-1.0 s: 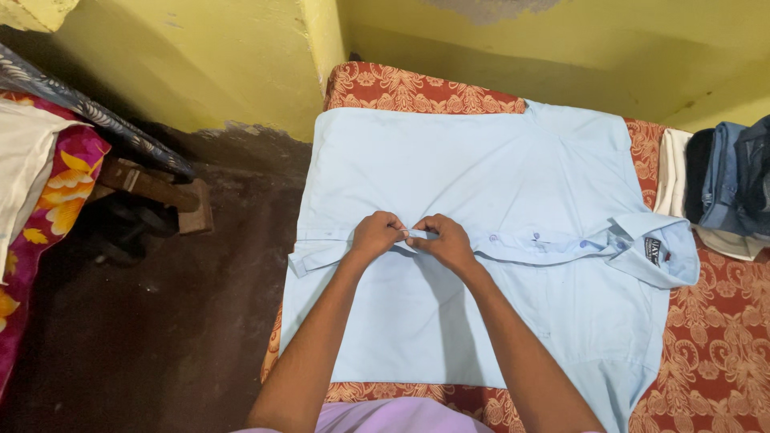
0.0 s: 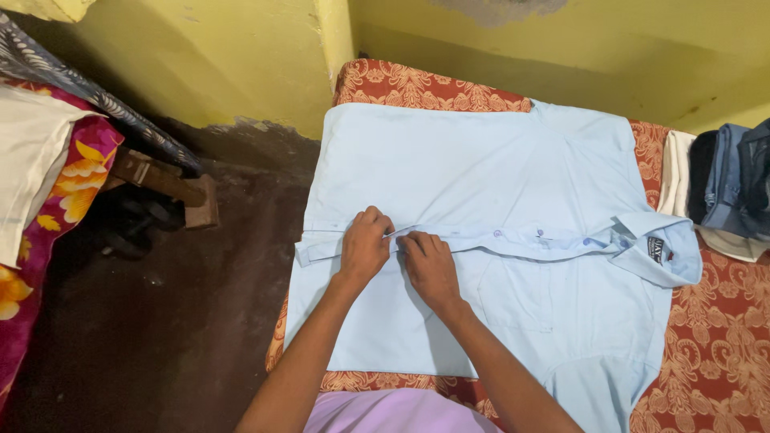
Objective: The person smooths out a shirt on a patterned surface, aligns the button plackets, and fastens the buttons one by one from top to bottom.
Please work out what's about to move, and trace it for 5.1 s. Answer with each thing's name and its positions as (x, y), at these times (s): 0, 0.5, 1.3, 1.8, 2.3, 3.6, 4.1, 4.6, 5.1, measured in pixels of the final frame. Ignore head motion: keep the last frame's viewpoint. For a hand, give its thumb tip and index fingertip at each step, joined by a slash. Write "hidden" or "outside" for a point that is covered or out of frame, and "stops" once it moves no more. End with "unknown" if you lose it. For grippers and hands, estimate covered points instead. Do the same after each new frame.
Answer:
left hand: (384, 240)/(389, 233) (358, 237)/(357, 233) (360, 227)/(361, 229) (364, 226)/(358, 230) (366, 221)/(358, 228) (362, 230)/(360, 227) stops
right hand: (407, 257)/(400, 239) (384, 239)/(385, 230) (372, 241)/(369, 233) (370, 234)/(369, 225) (370, 234)/(371, 226) (370, 232)/(373, 227) (370, 233)/(372, 230) (363, 241)/(372, 230) (364, 243)/(371, 219)

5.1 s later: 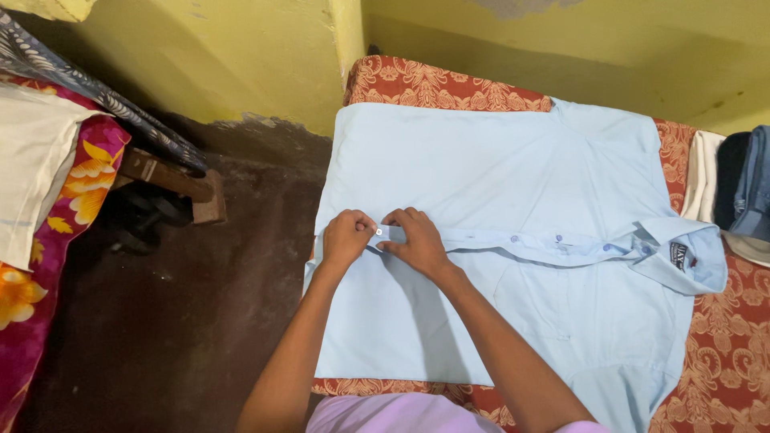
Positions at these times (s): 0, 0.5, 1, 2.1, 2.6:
left hand: (374, 229)/(372, 229) (342, 283)/(331, 240) (317, 222)/(312, 225) (394, 258)/(395, 233) (345, 245)/(328, 214)
right hand: (379, 246)/(386, 222) (404, 286)/(407, 265) (406, 275)/(425, 233) (392, 275)/(399, 240) (455, 269)/(472, 235)

